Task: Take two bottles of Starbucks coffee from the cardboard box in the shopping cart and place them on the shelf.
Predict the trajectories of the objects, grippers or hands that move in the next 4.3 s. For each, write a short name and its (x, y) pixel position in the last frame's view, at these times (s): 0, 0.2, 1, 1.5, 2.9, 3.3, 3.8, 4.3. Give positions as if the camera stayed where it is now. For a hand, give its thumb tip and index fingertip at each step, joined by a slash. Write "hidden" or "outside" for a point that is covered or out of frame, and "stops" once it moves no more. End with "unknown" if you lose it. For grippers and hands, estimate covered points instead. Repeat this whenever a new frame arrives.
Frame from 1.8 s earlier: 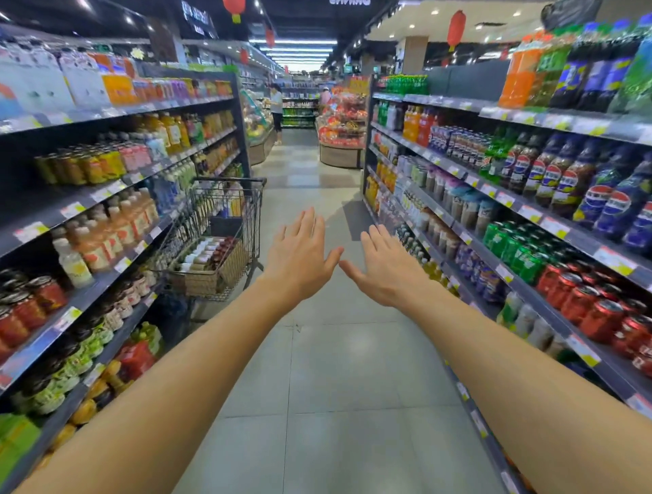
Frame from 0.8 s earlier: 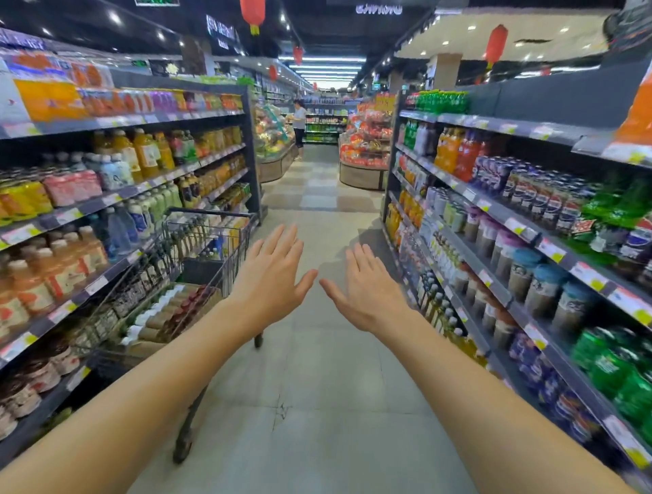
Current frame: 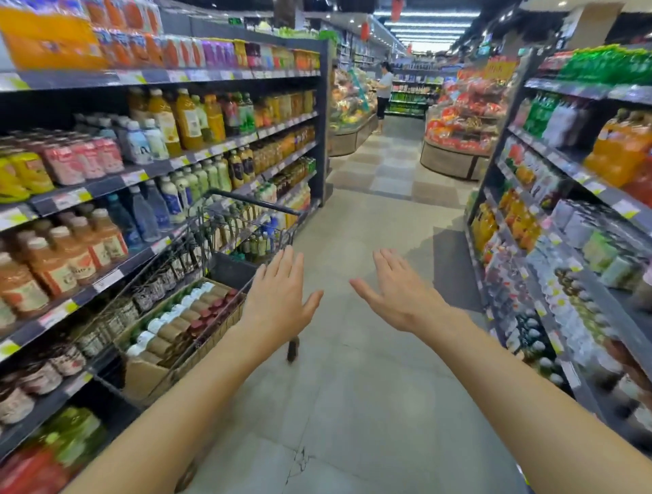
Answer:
green-capped Starbucks latte bottle: hidden hidden (162, 324) (162, 324) (163, 331) (167, 322) (174, 301) (128, 267)
green-capped Starbucks latte bottle: hidden hidden (150, 337) (150, 337) (147, 339) (150, 342) (163, 334) (91, 288)
left hand: (321, 285)/(299, 245) (308, 270)/(287, 239) (166, 280)/(129, 278) (152, 277)/(124, 277) (163, 340)/(140, 347) (161, 339)/(140, 349) (176, 326)/(158, 339) (107, 284)/(85, 288)
right hand: (354, 279)/(377, 250) (347, 248)/(362, 230) (206, 256)/(213, 252) (169, 278)/(176, 275) (160, 333)/(168, 324) (161, 325)/(169, 317) (171, 305)/(173, 299) (123, 274)/(125, 261)

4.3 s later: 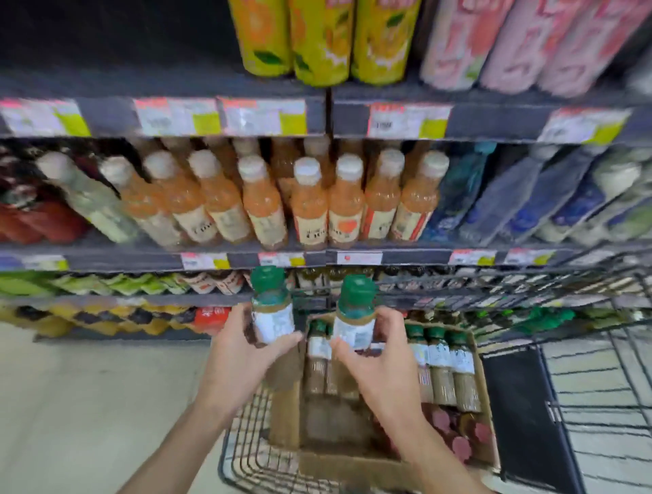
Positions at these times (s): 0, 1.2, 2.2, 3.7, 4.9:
green-capped Starbucks latte bottle: (352, 334) outside outside outside outside
green-capped Starbucks latte bottle: (275, 326) outside outside (92, 23) (126, 10)
left hand: (298, 338)/(274, 311) outside outside (56, 39)/(32, 6) (84, 34)/(73, 7)
right hand: (332, 343)/(361, 317) outside outside (126, 13)/outside (122, 37)/(194, 31)

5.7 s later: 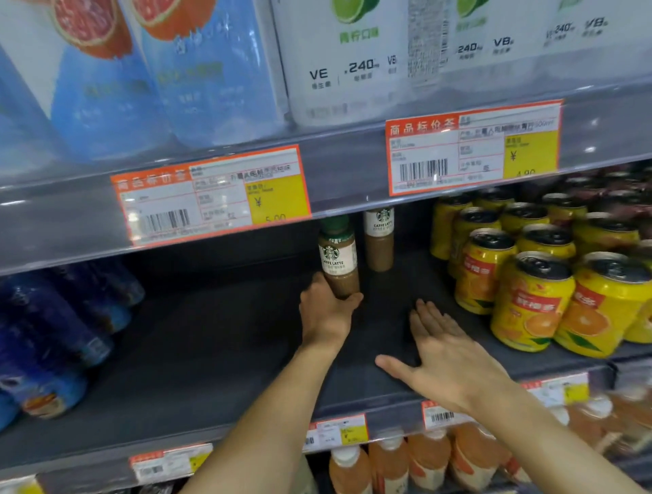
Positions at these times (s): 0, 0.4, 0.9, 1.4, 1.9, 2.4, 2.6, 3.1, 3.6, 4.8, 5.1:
green-capped Starbucks latte bottle: (339, 259) (346, 240) (347, 233) stops
left hand: (362, 294)/(336, 280) (367, 270)/(342, 256) (375, 272)/(335, 253) (375, 349)/(335, 306) outside outside outside outside outside outside outside
right hand: (376, 349)/(408, 297) (380, 344)/(408, 292) (378, 344)/(408, 293) (386, 334)/(417, 302) outside outside outside outside outside outside outside

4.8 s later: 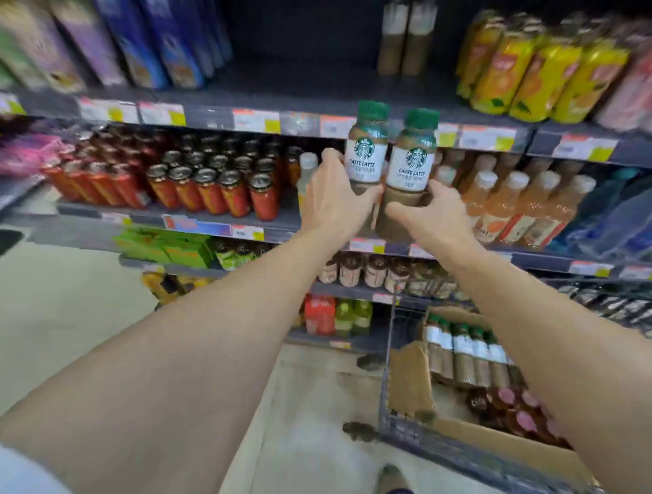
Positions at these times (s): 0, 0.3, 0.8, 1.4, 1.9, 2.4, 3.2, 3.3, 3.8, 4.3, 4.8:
green-capped Starbucks latte bottle: (410, 171) (361, 84) (378, 17) (365, 43) (363, 45) (364, 43) (367, 32) stops
green-capped Starbucks latte bottle: (365, 165) (316, 73) (341, 18) (333, 43) (332, 50) (331, 49) (332, 49) (332, 48) (332, 46) stops
left hand: (383, 184)/(347, 163) (337, 102)/(296, 71) (359, 40)/(330, 14) (349, 62)/(323, 41) (344, 72)/(326, 54) (341, 75)/(326, 56) stops
right hand: (384, 205)/(396, 189) (342, 125)/(350, 103) (357, 44)/(369, 28) (352, 72)/(363, 50) (348, 79)/(374, 74) (350, 78)/(371, 73) (352, 67)/(378, 58) (353, 65)/(379, 56) (358, 52)/(378, 53) (356, 50)/(380, 55) (348, 75)/(362, 79)

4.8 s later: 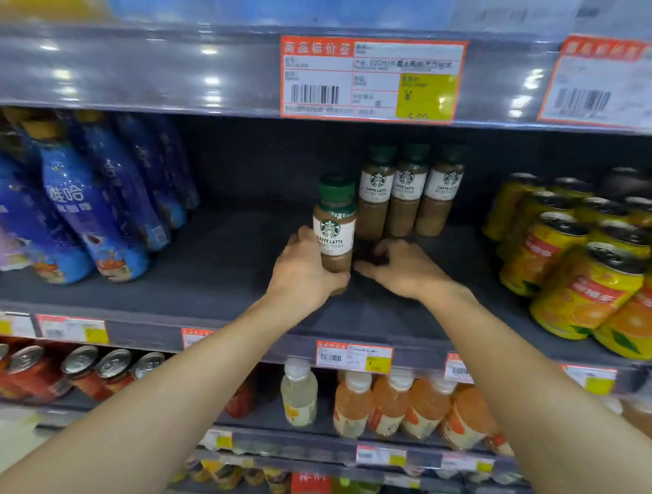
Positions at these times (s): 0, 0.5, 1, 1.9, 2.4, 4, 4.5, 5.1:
green-capped Starbucks latte bottle: (334, 232) (338, 212) (341, 199) (337, 189) (345, 180) stops
left hand: (348, 274)/(319, 242) (356, 250)/(332, 222) (356, 236)/(340, 214) (354, 228)/(333, 208) (345, 260)/(322, 238) outside unknown
right hand: (355, 260)/(371, 253) (362, 313)/(393, 266) (362, 311)/(394, 263) (363, 309)/(396, 263) (373, 303)/(399, 272) outside outside outside

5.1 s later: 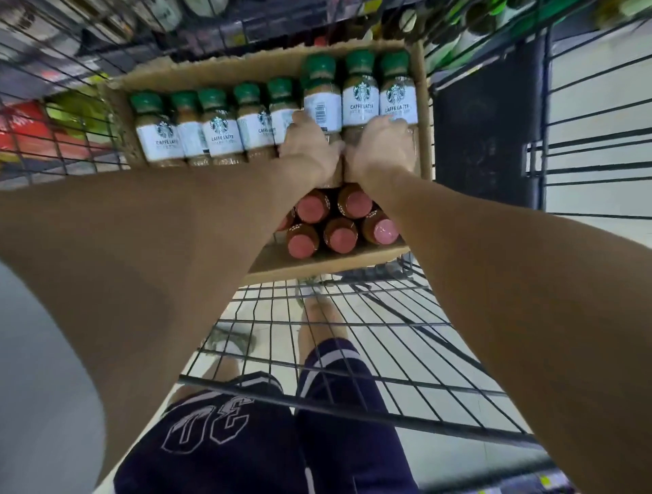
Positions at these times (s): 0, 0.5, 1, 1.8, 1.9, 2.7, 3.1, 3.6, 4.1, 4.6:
green-capped Starbucks latte bottle: (360, 110) (337, 117) (185, 92) hidden hidden hidden hidden hidden hidden hidden
green-capped Starbucks latte bottle: (323, 115) (297, 121) (67, 69) hidden hidden hidden hidden hidden hidden hidden
left hand: (338, 140)/(302, 123) (318, 143)/(294, 132) (119, 113)/(67, 68) unknown
right hand: (344, 141)/(385, 121) (321, 149)/(358, 137) (162, 163)/(217, 137) unknown

